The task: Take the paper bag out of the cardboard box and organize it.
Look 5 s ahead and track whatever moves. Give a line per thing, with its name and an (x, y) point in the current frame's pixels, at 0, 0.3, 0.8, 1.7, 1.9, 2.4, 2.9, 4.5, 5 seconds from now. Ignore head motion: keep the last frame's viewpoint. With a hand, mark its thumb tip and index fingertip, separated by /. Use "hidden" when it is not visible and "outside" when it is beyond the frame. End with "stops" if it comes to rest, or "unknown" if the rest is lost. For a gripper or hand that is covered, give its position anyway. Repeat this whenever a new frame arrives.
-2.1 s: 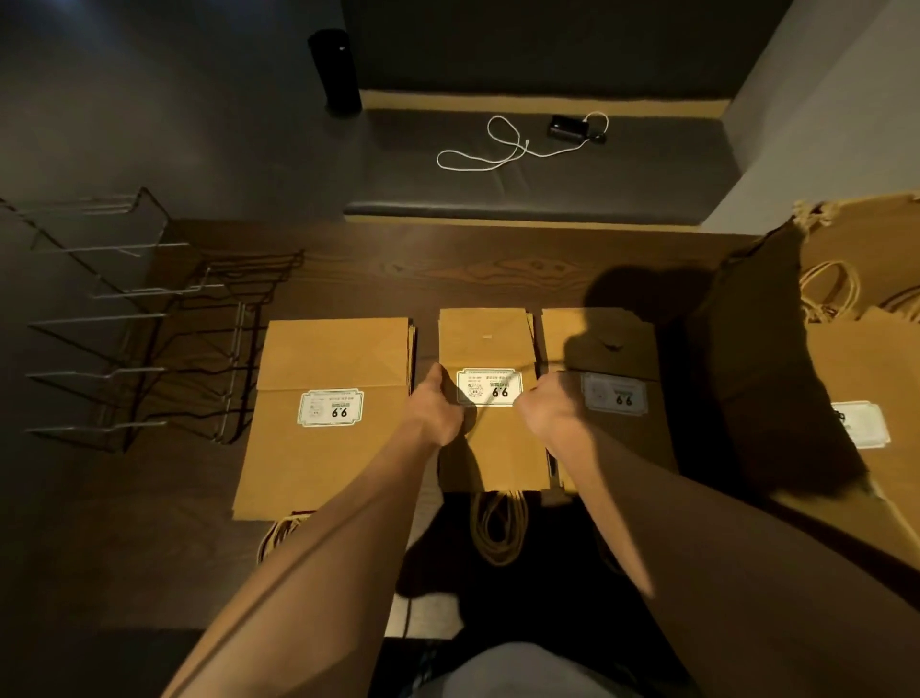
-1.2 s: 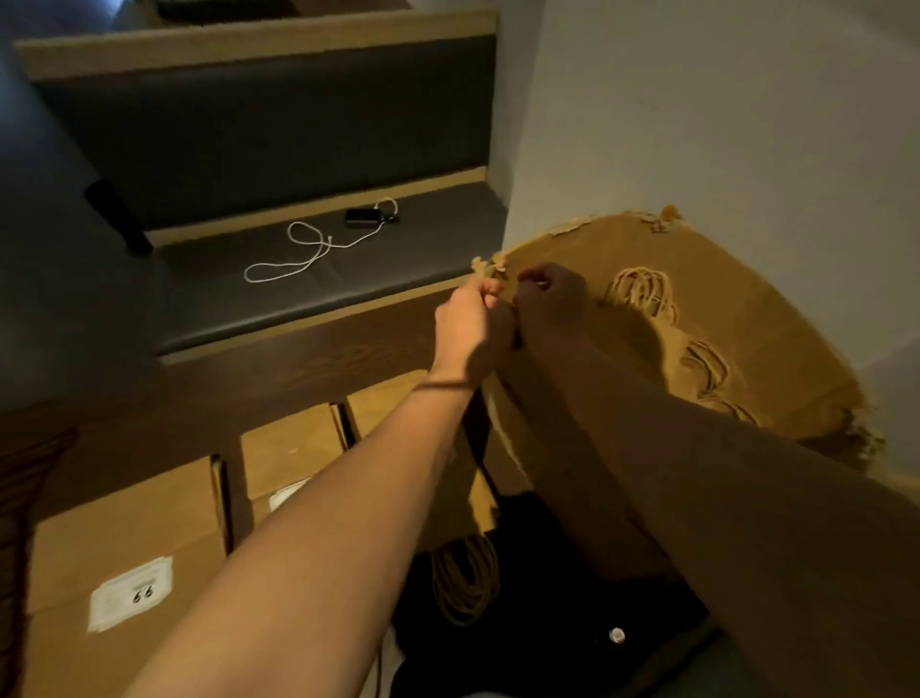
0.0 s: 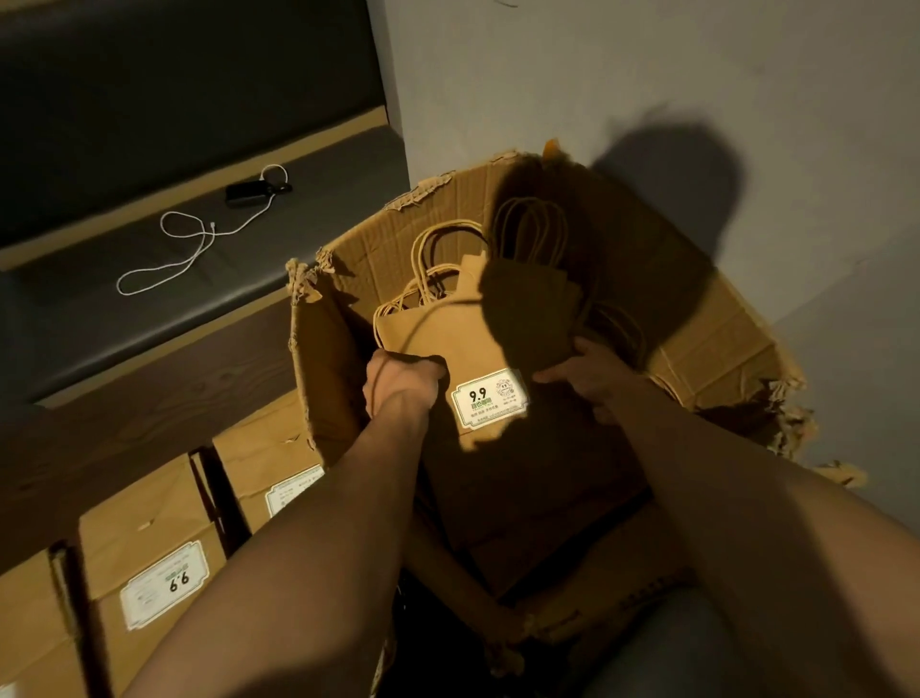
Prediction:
wide brown paper bag with label: (492, 403) (487, 343) (369, 244) outside outside outside outside outside outside
bunch of narrow paper bags: (525, 281) (554, 198) outside hidden hidden hidden outside hidden outside
left hand: (437, 362)/(397, 350) (423, 293)/(382, 273) (244, 230)/(225, 198) outside outside outside outside outside unknown
right hand: (526, 378)/(540, 347) (528, 323)/(538, 293) (402, 177)/(407, 121) outside outside outside outside outside unknown

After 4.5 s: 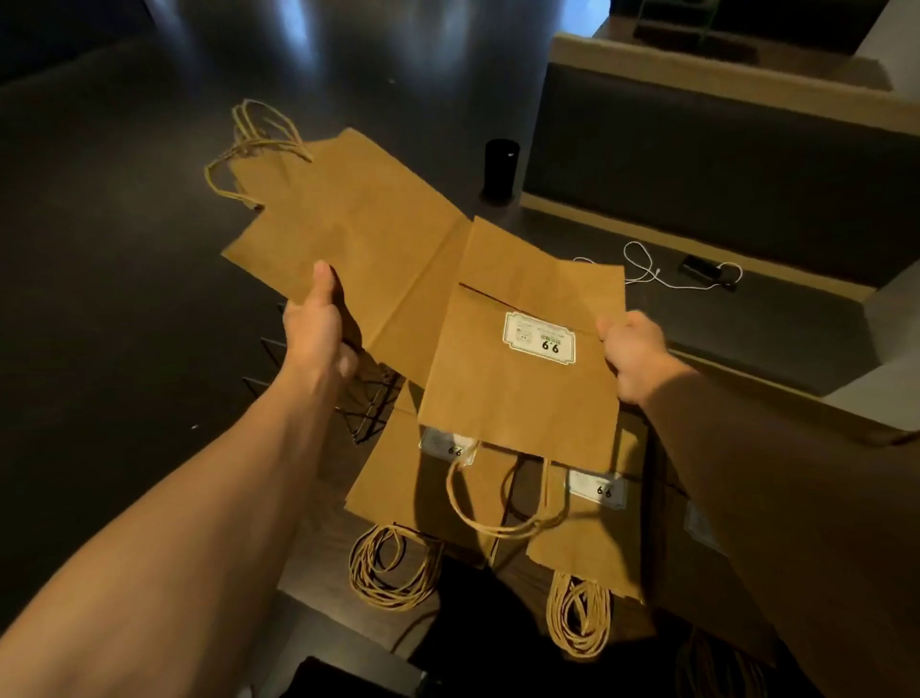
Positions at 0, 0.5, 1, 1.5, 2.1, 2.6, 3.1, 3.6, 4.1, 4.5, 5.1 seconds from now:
wide brown paper bag with label: (529, 348) (488, 398) (420, 479) stops
wide brown paper bag with label: (359, 252) (380, 280) (397, 303) (476, 372) (552, 372) (537, 385) (493, 432) (491, 426) (560, 434) (511, 445) (508, 379)
bunch of narrow paper bags: (273, 173) (297, 191) (316, 205) (432, 255) (427, 324) (413, 309) (422, 330) (428, 373) (464, 279) (506, 297) (437, 288)

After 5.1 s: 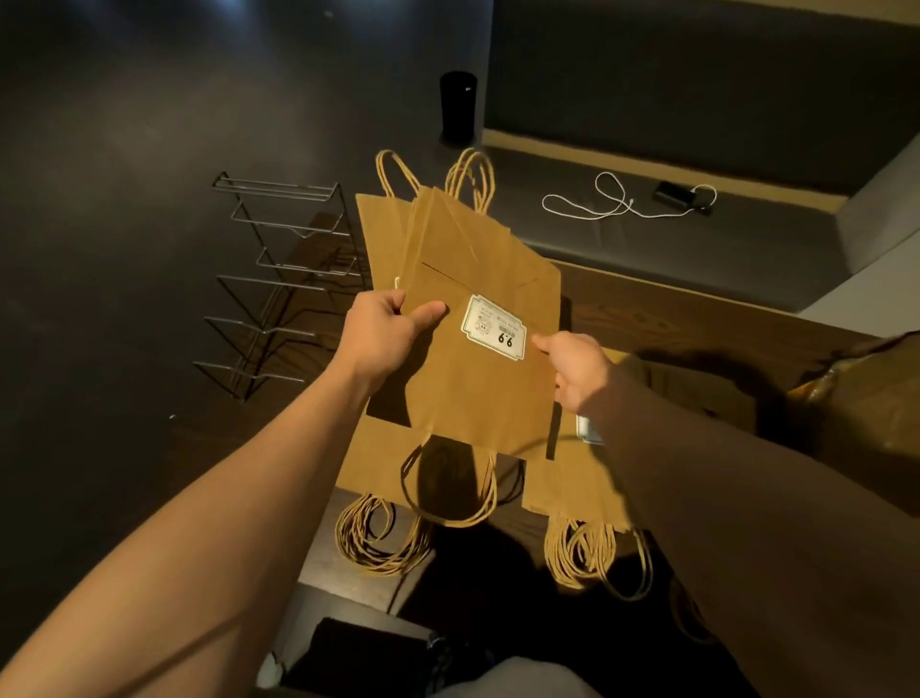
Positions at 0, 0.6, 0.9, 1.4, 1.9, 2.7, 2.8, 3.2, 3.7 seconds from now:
wide brown paper bag with label: (482, 331) (431, 423) (413, 446) (441, 433) stops
bunch of narrow paper bags: (391, 237) (398, 232) (407, 293) (509, 344) (575, 367) (604, 409) (605, 396) (679, 409) (694, 464)
left hand: (444, 305)/(438, 323) (389, 254)/(388, 221) (393, 307)/(323, 246) (457, 323)/(467, 330) (525, 348)/(537, 344) (607, 375)/(590, 362) (602, 365)/(602, 363) (665, 400)/(653, 396) (607, 458)/(564, 407)
right hand: (520, 337)/(534, 343) (498, 413)/(512, 402) (495, 396)/(500, 401) (558, 353)/(554, 340) (631, 380)/(622, 370) (631, 333)/(620, 291) (676, 273)/(708, 229) (694, 396)/(709, 384) (745, 464)/(776, 450)

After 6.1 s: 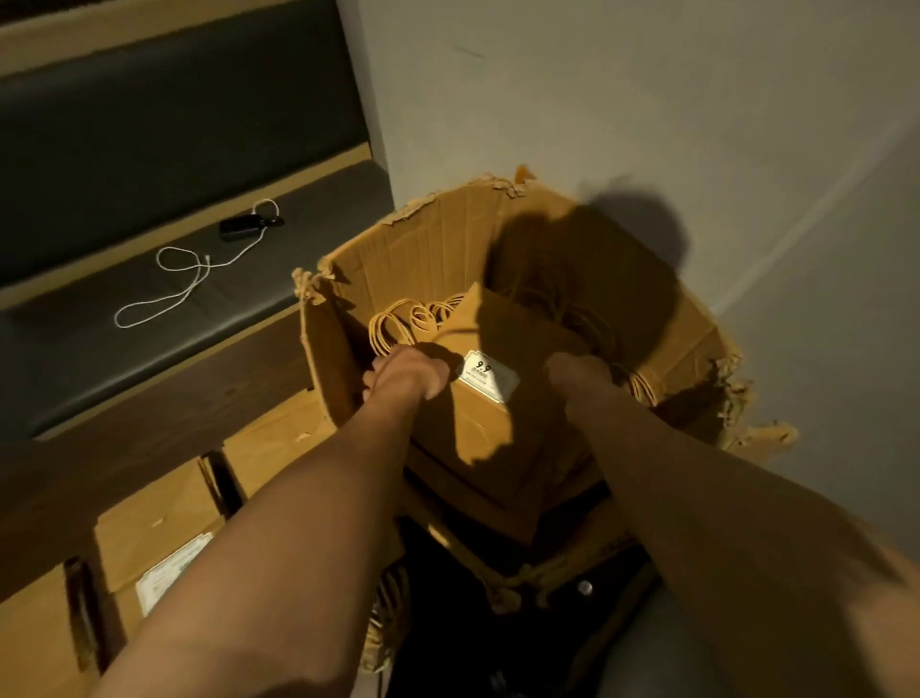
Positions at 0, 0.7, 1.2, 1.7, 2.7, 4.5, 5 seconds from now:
wide brown paper bag with label: (489, 389) (494, 384) (506, 290) (250, 257) outside outside outside
pair of narrow paper bags: hidden hidden (389, 260) (97, 219) outside outside outside
left hand: (437, 373)/(407, 367) (443, 373)/(395, 375) (433, 291)/(410, 280) (208, 288)/(235, 274) outside outside outside
right hand: (550, 365)/(561, 375) (522, 386)/(527, 372) (545, 310)/(548, 281) (368, 230)/(405, 209) outside outside (40, 626)/(68, 582)

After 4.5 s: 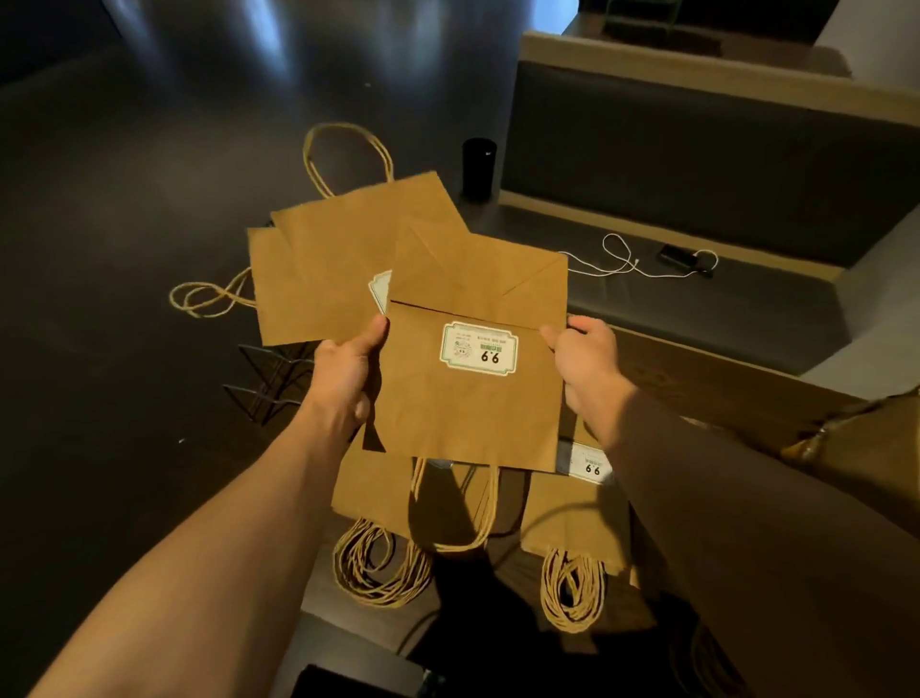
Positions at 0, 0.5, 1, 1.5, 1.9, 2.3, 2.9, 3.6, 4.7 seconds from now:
wide brown paper bag with label: (474, 353) (474, 432) (426, 471) (426, 471) (426, 471) (426, 471) hidden hidden hidden
wide brown paper bag with label: (359, 252) (320, 267) (367, 297) (501, 327) (514, 345) (427, 434) (414, 452) (421, 468) (421, 468)
pair of narrow paper bags: (285, 295) (197, 289) (262, 288) (394, 280) (378, 259) (359, 292) (325, 301) (415, 363) (572, 414)
left hand: (390, 324)/(373, 338) (333, 295)/(326, 307) (370, 323)/(377, 336) (436, 312)/(459, 328) (394, 291)/(415, 294) (335, 283)/(353, 314) (300, 298)/(304, 302) (389, 318)/(386, 321) (535, 370)/(542, 396)
right hand: (546, 333)/(553, 324) (532, 419)/(544, 407) (541, 357)/(527, 383) (559, 375)/(561, 363) (608, 353)/(592, 358) (465, 337)/(453, 339) (418, 484)/(500, 439) (470, 354)/(484, 352) (597, 406)/(604, 388)

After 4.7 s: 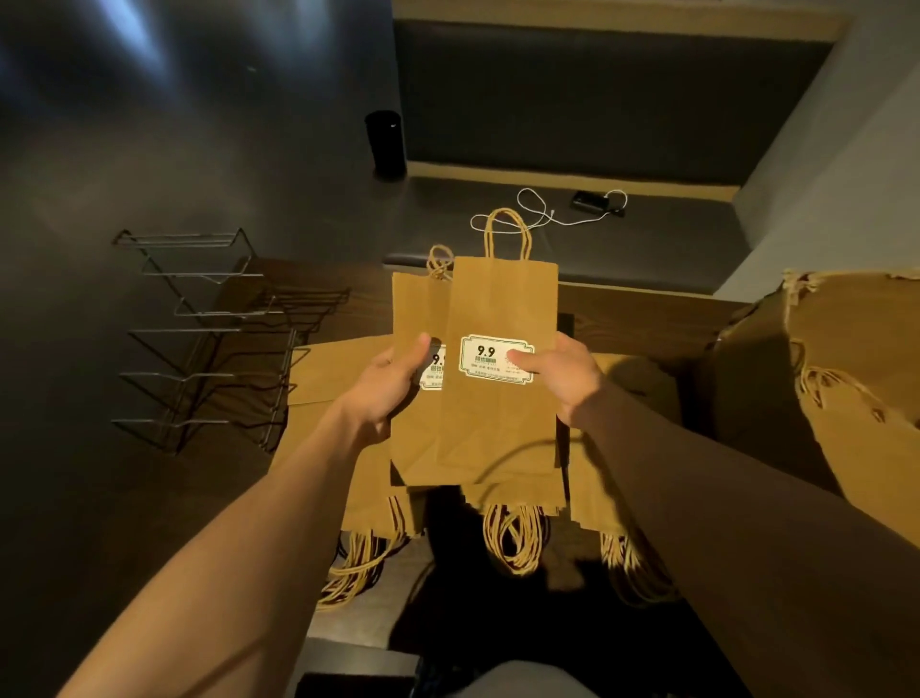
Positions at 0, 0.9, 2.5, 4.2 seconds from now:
pair of narrow paper bags: (482, 371) (476, 338) (521, 420) (499, 424)
left hand: (434, 336)/(448, 360) (448, 320)/(455, 317) (477, 428)/(471, 397) unknown
right hand: (505, 358)/(511, 339) (529, 341)/(530, 334) (555, 418)/(557, 416) unknown

